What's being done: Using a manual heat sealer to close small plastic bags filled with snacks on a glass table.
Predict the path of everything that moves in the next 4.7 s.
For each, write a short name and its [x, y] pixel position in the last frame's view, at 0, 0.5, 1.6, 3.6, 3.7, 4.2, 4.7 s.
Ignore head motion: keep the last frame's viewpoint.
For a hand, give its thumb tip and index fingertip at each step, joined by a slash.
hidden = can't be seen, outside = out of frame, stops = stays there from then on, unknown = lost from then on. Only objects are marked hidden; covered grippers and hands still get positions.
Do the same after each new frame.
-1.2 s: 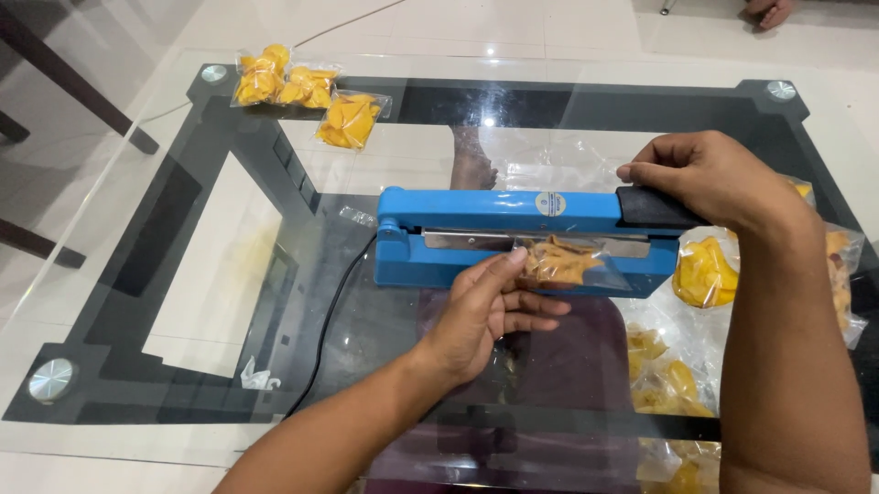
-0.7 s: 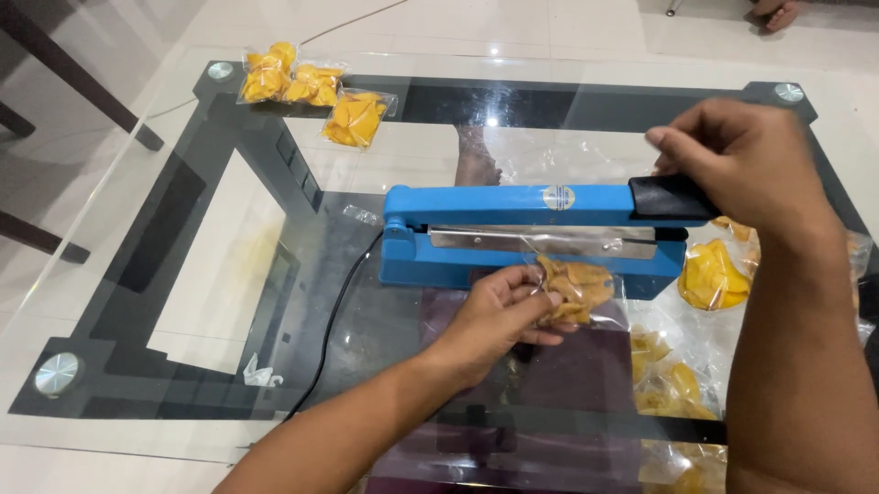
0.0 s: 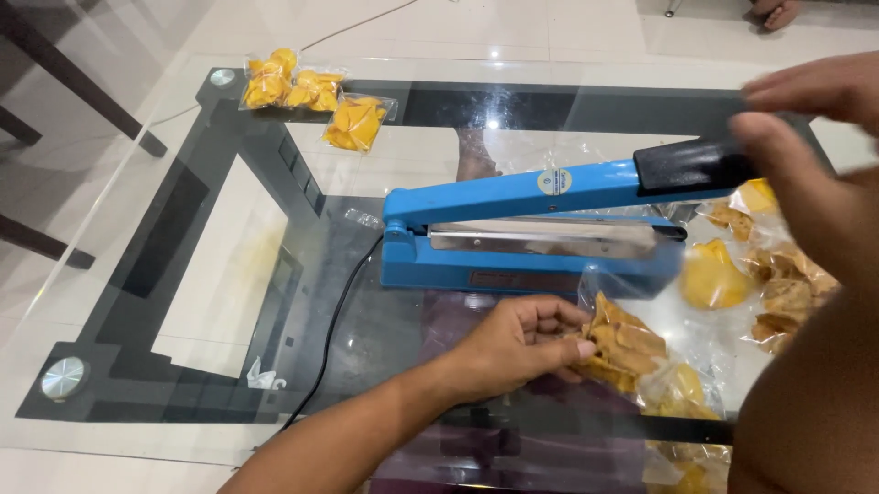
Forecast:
clear bag of brown snacks: [622, 343] [623, 321] [596, 301] [797, 183] [767, 203] [700, 218] [700, 218]
left hand: [590, 350]/[595, 334] [583, 333]/[591, 308] [546, 283]/[553, 270] [539, 278]/[537, 276] [536, 276]/[536, 276] [456, 212]/[459, 221] [351, 135]/[323, 116]
right hand: [744, 125]/[753, 104] [636, 367]/[622, 250] [631, 271]/[637, 139] [827, 135]/[830, 130] [809, 142]/[811, 145] [735, 195]/[763, 202] unknown

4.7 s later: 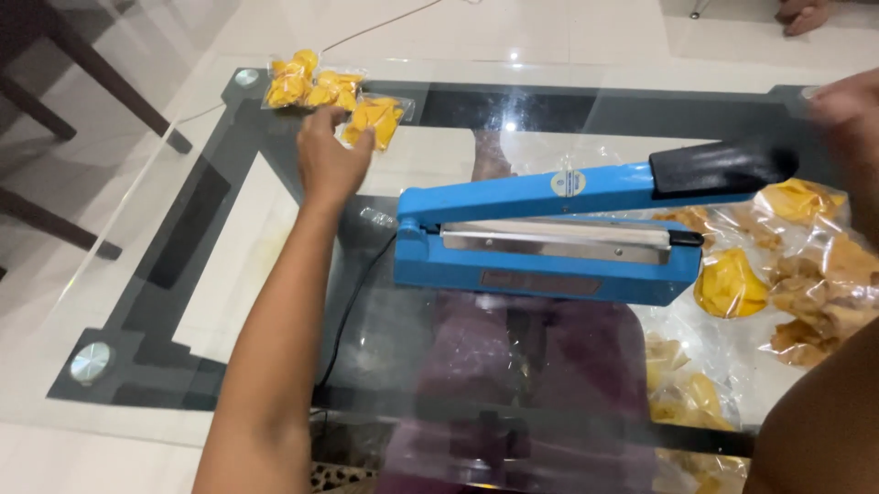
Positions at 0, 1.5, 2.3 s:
clear bag of yellow chips: [374, 122] [624, 269] [614, 347]
left hand: [368, 133]/[341, 114] [598, 306]/[608, 263] [596, 315]/[603, 252]

